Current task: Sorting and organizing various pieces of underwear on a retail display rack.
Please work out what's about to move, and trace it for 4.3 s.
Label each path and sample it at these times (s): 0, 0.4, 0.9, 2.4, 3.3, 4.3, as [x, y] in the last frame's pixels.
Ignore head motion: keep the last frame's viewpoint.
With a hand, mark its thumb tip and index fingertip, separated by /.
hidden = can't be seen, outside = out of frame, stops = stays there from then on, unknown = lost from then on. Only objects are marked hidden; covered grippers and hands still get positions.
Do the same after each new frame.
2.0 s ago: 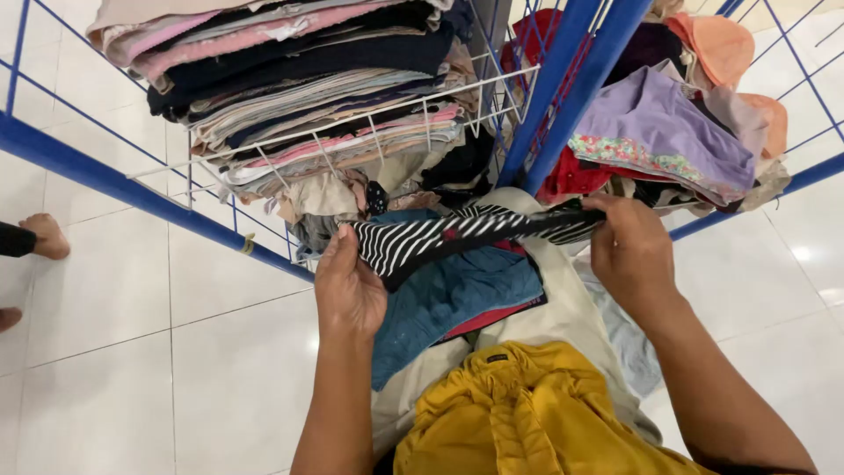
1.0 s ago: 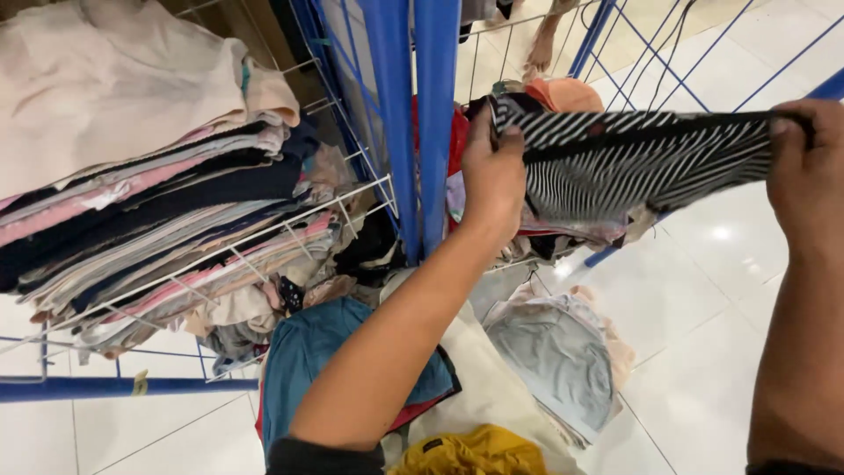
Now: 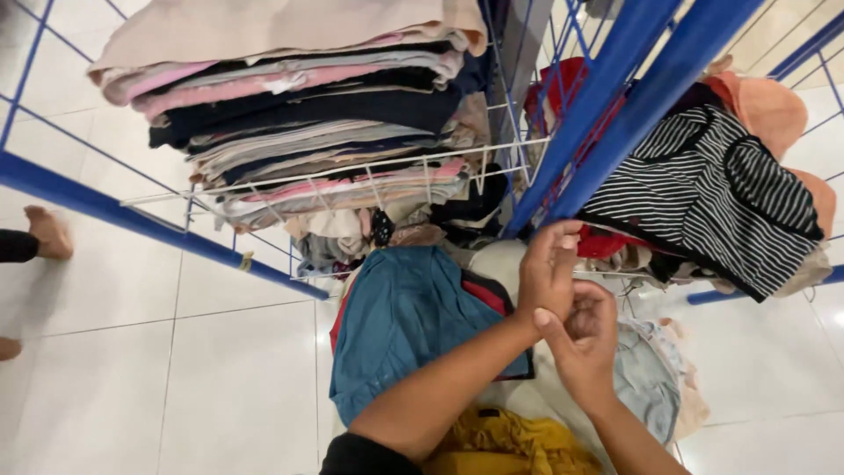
cream underwear with mustard patch: hidden hidden hidden [416, 282] [416, 362] [757, 312]
left hand: [572, 246]/[577, 229] [389, 240]/[409, 232] [383, 240]/[399, 230] [372, 246]/[404, 234] [330, 300]/[382, 283] [582, 329]/[579, 271]
right hand: [541, 314]/[571, 285] [398, 346]/[410, 327] [391, 244]/[379, 231] [416, 370]/[388, 356] [516, 292]/[503, 272] outside

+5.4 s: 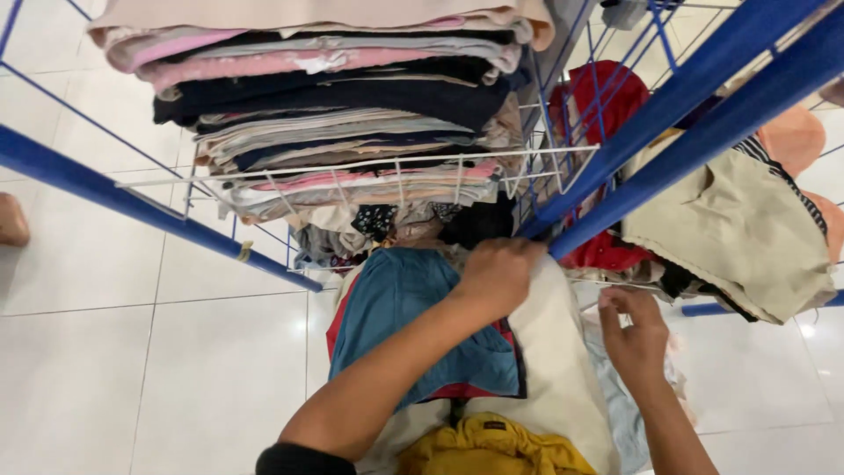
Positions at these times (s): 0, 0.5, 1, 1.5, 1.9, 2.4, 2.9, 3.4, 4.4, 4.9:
light pink briefs: hidden hidden hidden [449, 232] [438, 274] [411, 375] [443, 333] [400, 360] [429, 380] [435, 384]
left hand: [527, 265]/[540, 253] [435, 245]/[429, 229] [441, 240]/[441, 230] [404, 217]/[422, 217] [407, 228]/[438, 231] [444, 332]/[453, 317] [343, 345]/[327, 324] [368, 460]/[347, 428] [365, 467]/[373, 433] outside/[372, 445]
right hand: [606, 302]/[608, 292] [422, 210]/[427, 204] [430, 180]/[420, 179] [470, 182]/[442, 186] [412, 321]/[396, 310] [442, 353]/[426, 295] [496, 299]/[506, 295] [463, 415]/[453, 394] [522, 404]/[515, 395] [499, 459]/[507, 412]

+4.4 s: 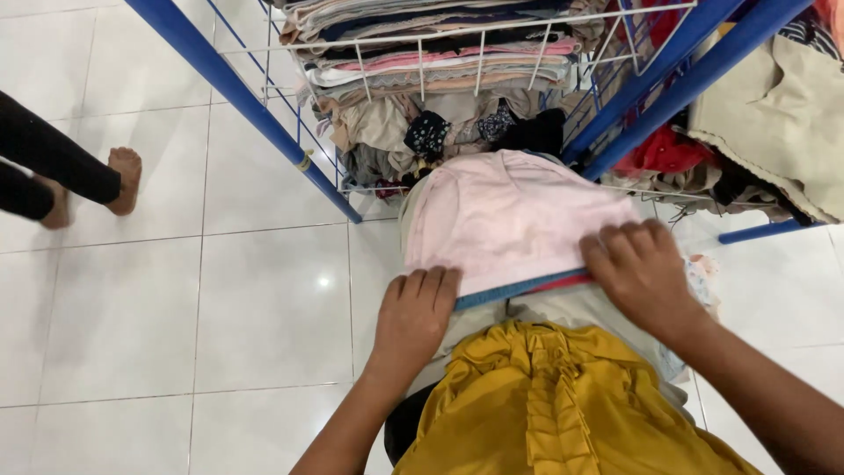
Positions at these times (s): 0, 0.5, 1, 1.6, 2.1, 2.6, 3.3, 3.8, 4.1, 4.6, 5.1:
light pink briefs: [508, 224] [509, 237] [516, 232] [519, 222] [539, 170] [529, 251] [471, 285] [470, 275] [467, 240] [461, 267] [474, 261]
teal briefs: [508, 289] [508, 289] [508, 289] [501, 276] [553, 199] [521, 324] [481, 375] [488, 355] [461, 310] [454, 340] [475, 308]
red briefs: [564, 281] [564, 281] [564, 281] [564, 281] [564, 281] [564, 281] [405, 222] [412, 212] [496, 302] [376, 212] [348, 236]
left hand: [444, 301]/[453, 268] [458, 325]/[447, 288] [455, 329]/[450, 287] [444, 291]/[437, 262] [417, 184]/[421, 169] [455, 342]/[439, 311] [413, 332]/[384, 317] [405, 306]/[395, 289] [376, 240]/[380, 225] [397, 308]/[375, 294] [471, 200]/[463, 175]
right hand: [597, 250]/[591, 240] [567, 307]/[577, 265] [565, 308]/[570, 270] [593, 282]/[584, 265] [647, 191]/[655, 175] [625, 319]/[629, 287] [545, 284]/[545, 237] [540, 275]/[544, 228] [544, 242]/[532, 182] [539, 251]/[542, 210] [472, 157]/[459, 142]

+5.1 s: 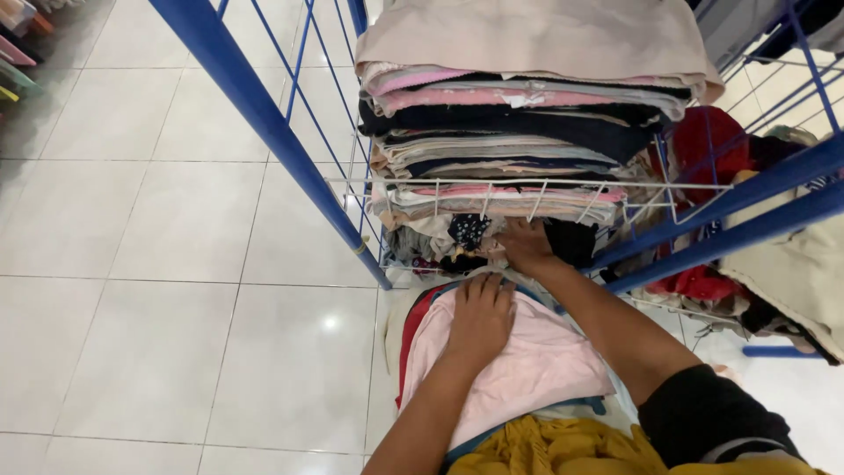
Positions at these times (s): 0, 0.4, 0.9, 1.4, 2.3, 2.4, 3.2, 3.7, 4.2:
beige leaf-embroidered briefs: hidden hidden [565, 227] [582, 276] [505, 368] [512, 374] [525, 383] [513, 266] [481, 351]
left hand: [512, 305]/[507, 281] [500, 300]/[496, 281] [497, 308]/[493, 286] [477, 312]/[489, 297] [447, 364]/[446, 340] [434, 360]/[428, 334] [440, 377]/[437, 365] [323, 413]/[316, 439] [405, 474]/[397, 462]
right hand: [506, 252]/[494, 236] [521, 230]/[524, 227] [593, 292]/[600, 248] [606, 389]/[587, 342] [580, 368]/[574, 356] [610, 426]/[608, 416] [636, 386]/[638, 356] [733, 299]/[705, 273] [606, 414]/[593, 393]

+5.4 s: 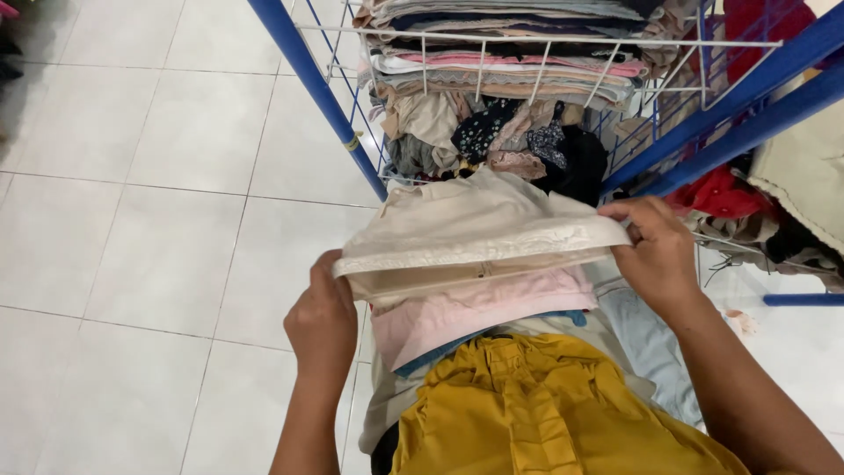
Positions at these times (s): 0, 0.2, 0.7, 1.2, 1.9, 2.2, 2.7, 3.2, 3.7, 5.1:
beige leaf-embroidered briefs: [477, 235] [515, 207] outside outside outside [818, 176] stops
peach lace-waist briefs: hidden hidden hidden hidden hidden hidden hidden hidden [539, 150] [594, 118]
navy floral underwear: [483, 131] [483, 131] [483, 131] [483, 131] [483, 131] [483, 131] [483, 131] [483, 131] [494, 141] [448, 145]
left hand: [337, 275]/[334, 255] [332, 237]/[336, 203] [620, 245]/[651, 232] outside [679, 219]/[696, 197] [548, 183]/[559, 172] [459, 159]/[463, 153] [460, 155]/[466, 149] [507, 169]/[493, 133] [582, 173]/[568, 108]
right hand: [610, 232]/[606, 209] [671, 206]/[668, 165] outside unknown

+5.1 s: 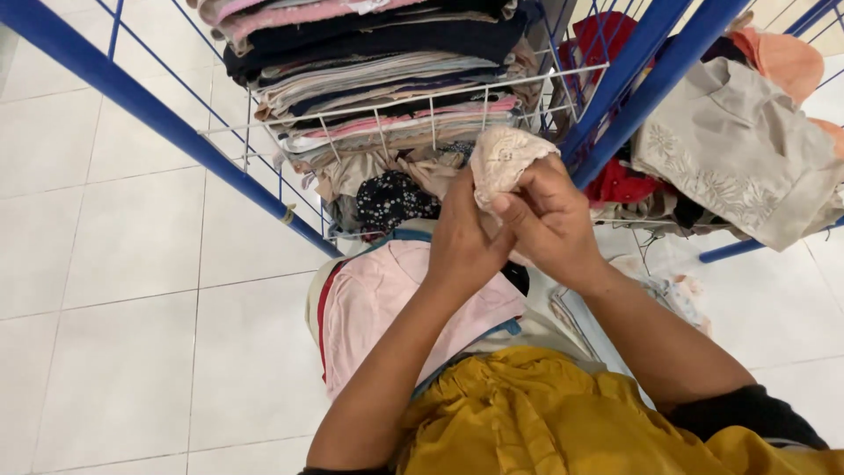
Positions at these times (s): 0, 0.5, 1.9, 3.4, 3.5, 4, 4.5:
peach lace-waist briefs: [504, 165] [483, 176] [422, 332] [420, 309] stops
underwear stack with pale blue top: [633, 310] [633, 310] [633, 310] [620, 332] [619, 335] [618, 330] [605, 312]
left hand: [508, 213]/[479, 161] [331, 192]/[333, 153] [365, 458]/[352, 415] [482, 276]/[489, 260] [483, 274]/[490, 260] [486, 275]/[492, 260] [533, 299]/[526, 256]
right hand: [508, 198]/[504, 184] [570, 185]/[576, 172] [535, 356]/[520, 340] [570, 334]/[574, 326] [569, 330]/[573, 326] [593, 326]/[597, 315] [653, 324]/[634, 300]

